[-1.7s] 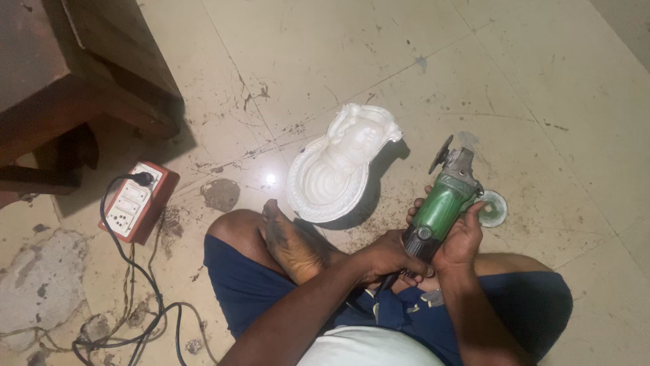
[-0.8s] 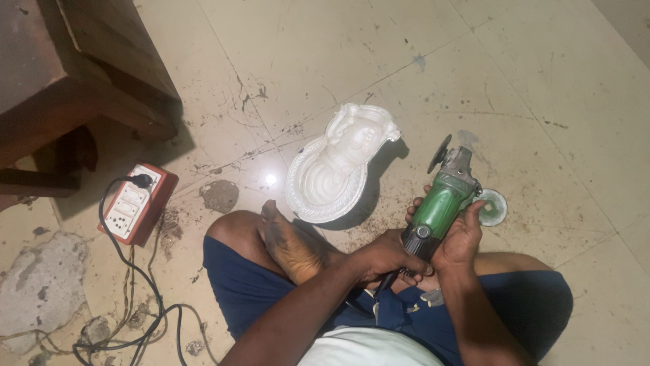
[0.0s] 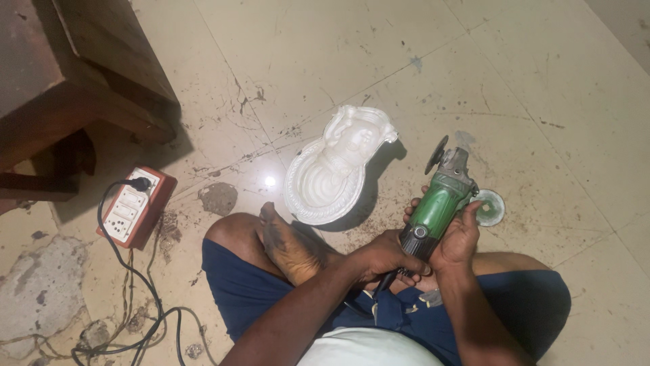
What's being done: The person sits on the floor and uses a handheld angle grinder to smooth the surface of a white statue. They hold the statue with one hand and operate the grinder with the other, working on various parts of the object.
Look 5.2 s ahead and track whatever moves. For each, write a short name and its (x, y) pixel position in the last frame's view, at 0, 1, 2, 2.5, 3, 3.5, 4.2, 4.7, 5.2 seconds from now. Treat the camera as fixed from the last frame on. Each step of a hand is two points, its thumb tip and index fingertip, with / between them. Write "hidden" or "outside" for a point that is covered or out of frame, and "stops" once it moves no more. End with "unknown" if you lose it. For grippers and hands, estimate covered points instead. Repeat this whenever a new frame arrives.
green angle grinder: (436, 207) (443, 209) (463, 215) (459, 208) (459, 211) (459, 206) (454, 211) (445, 189) (435, 183)
white statue: (338, 165) (338, 165) (338, 165) (336, 164) (347, 181) (351, 179) (339, 169) (322, 147) (325, 143)
left hand: (425, 271)/(425, 258) (429, 274)/(424, 252) (365, 197)/(355, 166) (300, 176)/(286, 171) (307, 178)/(303, 152) (310, 175)/(305, 150) (302, 169)/(301, 153) (296, 177)/(300, 168) (300, 169)/(303, 160)
right hand: (484, 200)/(427, 188) (489, 203)/(430, 190) (478, 210)/(451, 190) (475, 203)/(448, 190) (474, 206)/(448, 186) (472, 201)/(446, 184) (449, 202)/(440, 184) (429, 195)/(431, 184) (415, 189)/(422, 173)

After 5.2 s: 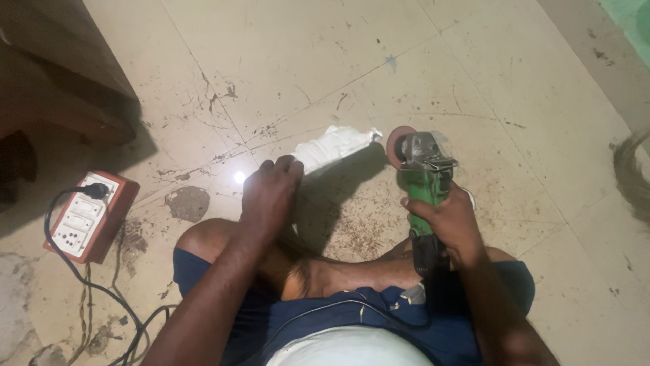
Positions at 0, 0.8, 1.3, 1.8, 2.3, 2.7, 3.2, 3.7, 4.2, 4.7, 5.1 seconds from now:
green angle grinder: (426, 197) (406, 176) (402, 169) (406, 195) (473, 214) (466, 224) (447, 234) (455, 231) stops
white statue: (317, 157) (311, 161) (312, 163) (300, 168) (357, 146) (366, 147) (327, 176) (326, 184) (327, 186) (331, 184) (332, 183)
left hand: (288, 182)/(292, 173) (279, 155)/(287, 147) (278, 159)/(285, 148) (267, 163)/(268, 155) (318, 154)/(324, 150) (337, 178)/(344, 165) (326, 213)/(336, 188) (331, 230)/(345, 209) (335, 238)/(344, 216) (339, 229)/(350, 203) (338, 220)/(310, 172)
right hand: (406, 203)/(413, 187) (396, 171)/(398, 166) (388, 167)/(392, 157) (403, 189)/(406, 181) (468, 212)/(448, 202) (420, 244)/(406, 232) (452, 226)/(430, 209) (462, 225)/(437, 207) stops

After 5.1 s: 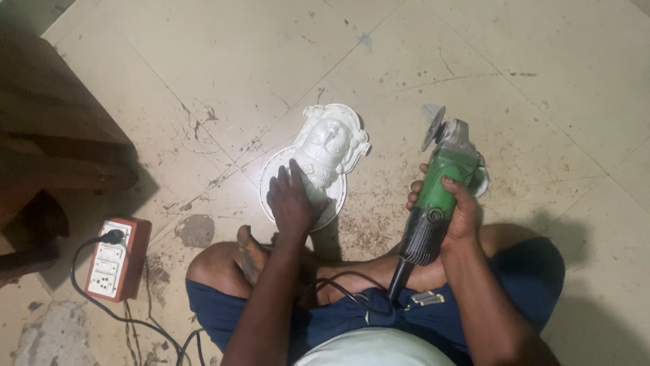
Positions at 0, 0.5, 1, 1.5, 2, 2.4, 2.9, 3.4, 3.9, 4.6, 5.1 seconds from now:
green angle grinder: (441, 189) (442, 191) (440, 190) (439, 193) (439, 190) (440, 191) (445, 175) (435, 169) (430, 164) stops
white statue: (316, 166) (316, 167) (316, 167) (316, 167) (316, 167) (319, 165) (315, 174) (313, 184) stops
left hand: (330, 201)/(290, 159) (328, 197)/(289, 158) (274, 167)/(247, 173) (273, 177)/(263, 171) (321, 199)/(285, 146) (309, 192)/(279, 150) (298, 170)/(289, 156) (303, 186)/(300, 182) stops
right hand: (447, 180)/(424, 166) (447, 180)/(424, 168) (447, 182)/(423, 168) (445, 183)/(421, 169) (446, 181)/(421, 168) (444, 181)/(423, 169) (429, 182)/(432, 170) (415, 175)/(417, 151) (413, 175)/(418, 148) stops

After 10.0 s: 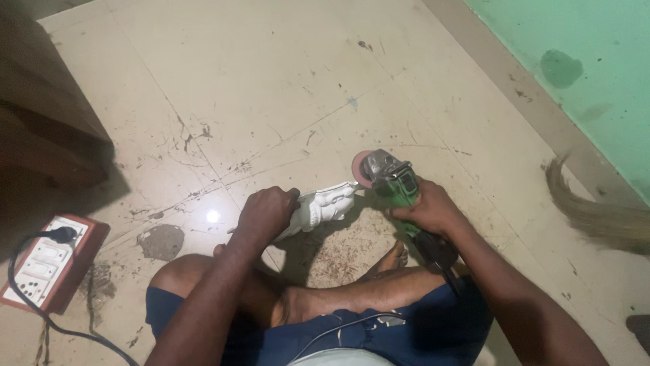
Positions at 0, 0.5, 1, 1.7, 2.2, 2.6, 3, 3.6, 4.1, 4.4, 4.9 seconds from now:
green angle grinder: (407, 201) (408, 194) (406, 200) (409, 206) (427, 203) (371, 198) (354, 196) (341, 198) (345, 193) (343, 195) (342, 198)
white statue: (305, 211) (304, 208) (304, 206) (307, 207) (285, 203) (287, 198) (236, 188) stops
left hand: (296, 204)/(291, 200) (296, 205)/(291, 201) (297, 203)/(292, 200) (295, 199)/(295, 198) (297, 165)/(297, 166) (298, 152)/(298, 152) (297, 145)/(294, 145) (302, 151)/(297, 146) (300, 163)/(298, 147) (299, 159)/(298, 145) (301, 155)/(299, 145)
right hand: (393, 212)/(399, 183) (396, 210)/(403, 185) (394, 213)/(402, 186) (397, 218)/(402, 195) (410, 216)/(424, 188) (357, 208)/(375, 180) (342, 209)/(357, 171) (335, 213)/(347, 175) (338, 211)/(352, 169) (336, 213)/(349, 173) (336, 214)/(344, 174)

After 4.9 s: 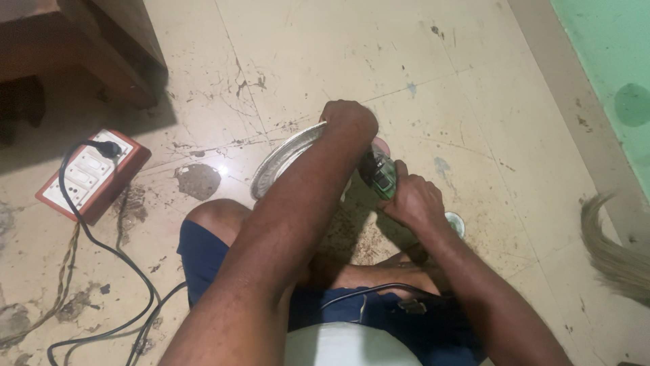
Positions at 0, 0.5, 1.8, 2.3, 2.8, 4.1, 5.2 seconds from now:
green angle grinder: (390, 191) (389, 191) (392, 193) (392, 193) (409, 192) (415, 198) (412, 210)
white statue: (289, 158) (287, 160) (292, 164) (294, 164) (300, 167) (328, 177) (325, 192)
left hand: (359, 139)/(356, 129) (356, 146)/(356, 131) (361, 150)/(359, 138) (361, 152)/(359, 137) (371, 160)/(368, 143) (374, 213)/(363, 179) (365, 212)/(364, 177)
right hand: (381, 206)/(398, 168) (380, 207)/(398, 170) (386, 209)/(400, 169) (386, 210)/(400, 168) (394, 205)/(415, 176) (404, 202)/(428, 178) (407, 220)/(422, 176)

